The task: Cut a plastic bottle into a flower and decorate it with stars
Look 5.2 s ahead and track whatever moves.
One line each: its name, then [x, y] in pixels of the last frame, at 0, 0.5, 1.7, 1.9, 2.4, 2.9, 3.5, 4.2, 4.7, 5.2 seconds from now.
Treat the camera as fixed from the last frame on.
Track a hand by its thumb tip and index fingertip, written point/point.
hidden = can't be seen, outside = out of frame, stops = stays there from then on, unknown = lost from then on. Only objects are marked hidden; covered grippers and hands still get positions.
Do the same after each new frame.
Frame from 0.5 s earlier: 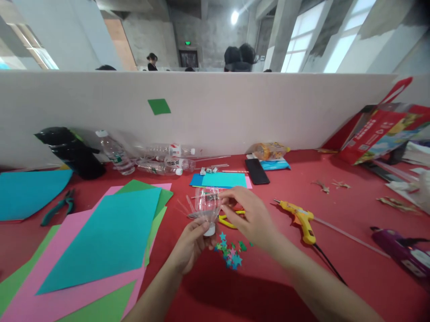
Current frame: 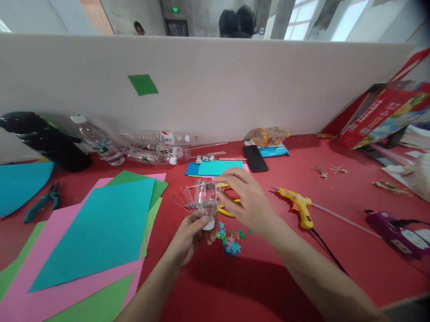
right hand: [222, 190]/[213, 183] [221, 190]/[212, 185] [221, 191]/[221, 196] [223, 190]/[223, 194] [212, 207]/[211, 211] [211, 211]/[208, 218] [209, 210]/[206, 215] [223, 198]/[216, 193] [223, 193]/[216, 184] [223, 193]/[219, 190]

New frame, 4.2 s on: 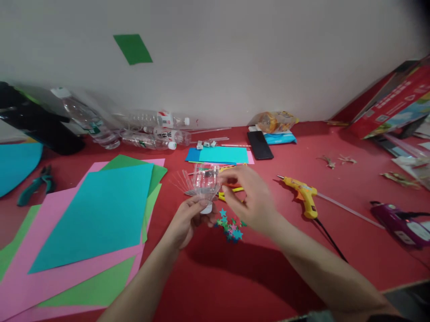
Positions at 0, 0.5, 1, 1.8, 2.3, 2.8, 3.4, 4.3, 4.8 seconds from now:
clear plastic bottle top cut into strips, with white cap: [206, 187] [210, 190] [210, 191] [213, 192] [212, 193] [211, 190] [211, 190] [217, 196] [218, 196]
left hand: [210, 200]/[215, 204] [212, 204]/[220, 210] [214, 204]/[219, 213] [217, 204]/[220, 211] [211, 203]/[223, 207] [211, 200]/[220, 204] [207, 196]/[216, 207] [213, 202]/[221, 213] [213, 204]/[223, 215]
right hand: [227, 186]/[219, 181] [227, 180]/[220, 171] [227, 181]/[223, 178] [228, 179]/[222, 174] [228, 179]/[224, 180] [229, 181]/[227, 178] [226, 181]/[227, 177] [235, 176]/[234, 179] [237, 176]/[238, 182]

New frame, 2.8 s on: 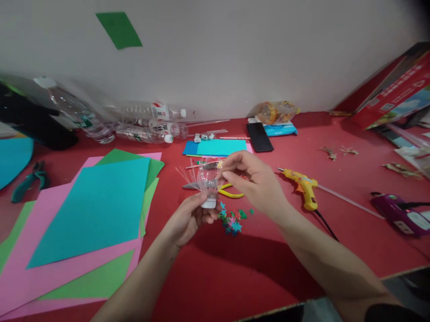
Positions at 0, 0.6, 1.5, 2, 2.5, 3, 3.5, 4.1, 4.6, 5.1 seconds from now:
clear plastic bottle top cut into strips, with white cap: [208, 183] [208, 183] [214, 189] [216, 189] [214, 188] [211, 184] [209, 184] [205, 181] stops
left hand: [208, 193]/[218, 197] [204, 189]/[213, 200] [210, 195]/[219, 206] [210, 197]/[221, 208] [209, 194]/[220, 204] [207, 191]/[219, 201] [207, 191]/[218, 202] [206, 190]/[216, 199] stops
right hand: [226, 173]/[224, 170] [223, 173]/[225, 169] [232, 167]/[232, 171] [235, 168]/[236, 174] [228, 176]/[225, 163] [226, 173]/[223, 159] [219, 183]/[219, 187] [215, 186]/[213, 186] [213, 188]/[210, 194] [212, 187]/[210, 190]

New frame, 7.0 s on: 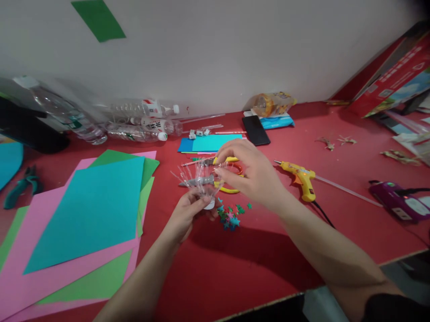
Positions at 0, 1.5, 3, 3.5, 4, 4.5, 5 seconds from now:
clear plastic bottle top cut into strips, with white cap: [207, 183] [207, 181] [193, 181] [185, 184] [189, 180] stops
left hand: [211, 196]/[212, 195] [206, 192]/[214, 194] [201, 192]/[197, 182] [195, 193]/[189, 178] [197, 193]/[197, 183] [197, 190]/[198, 183] [198, 192]/[194, 180]
right hand: [219, 168]/[221, 169] [224, 162]/[226, 162] [207, 188]/[205, 193] [203, 192]/[198, 193] stops

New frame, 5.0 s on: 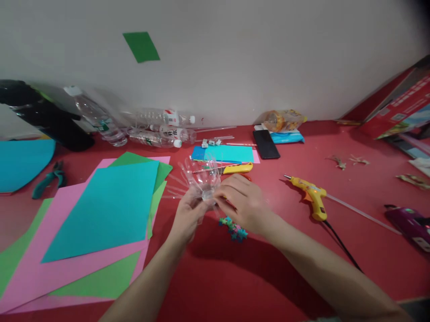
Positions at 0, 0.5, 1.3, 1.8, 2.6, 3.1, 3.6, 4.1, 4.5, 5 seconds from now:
clear plastic bottle top cut into strips, with white cap: [206, 184] [204, 185] [204, 185] [210, 185] [218, 188] [219, 186] [216, 185] stops
left hand: [212, 199]/[208, 186] [209, 198]/[206, 185] [212, 198]/[210, 187] [214, 196]/[218, 196] [221, 201]/[222, 198] [216, 195]/[223, 203] [215, 194]/[222, 196] [216, 194]/[220, 201] stops
right hand: [217, 197]/[216, 201] [214, 202]/[210, 200] [216, 198]/[213, 200] [230, 182]/[226, 182] [236, 176]/[235, 176] [237, 177]/[240, 180] [236, 176]/[241, 180] [234, 175]/[239, 179] [225, 188]/[229, 177] [225, 188]/[220, 187]

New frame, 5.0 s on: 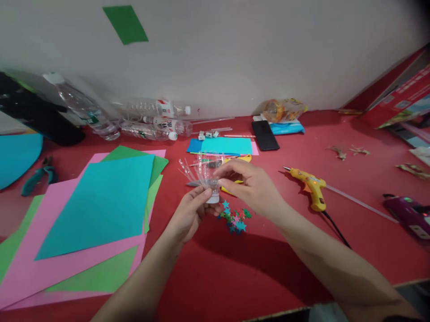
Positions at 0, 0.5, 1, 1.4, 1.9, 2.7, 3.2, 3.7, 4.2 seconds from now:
clear plastic bottle top cut into strips, with white cap: [211, 179] [207, 177] [208, 179] [207, 178] [208, 179] [214, 180] [215, 183] [217, 185] [220, 186]
left hand: [214, 189]/[217, 194] [208, 186]/[213, 192] [210, 188]/[215, 194] [209, 188]/[214, 196] [215, 192]/[215, 189] [216, 195]/[222, 193] [219, 196]/[224, 195] [221, 199]/[226, 200] [222, 196]/[228, 205]
right hand: [221, 181]/[217, 180] [215, 187]/[211, 191] [215, 186]/[210, 190] [214, 192]/[206, 195] [214, 186]/[211, 189] [233, 168]/[224, 160] [233, 170]/[234, 171] [235, 168]/[236, 173] [233, 163]/[237, 167]

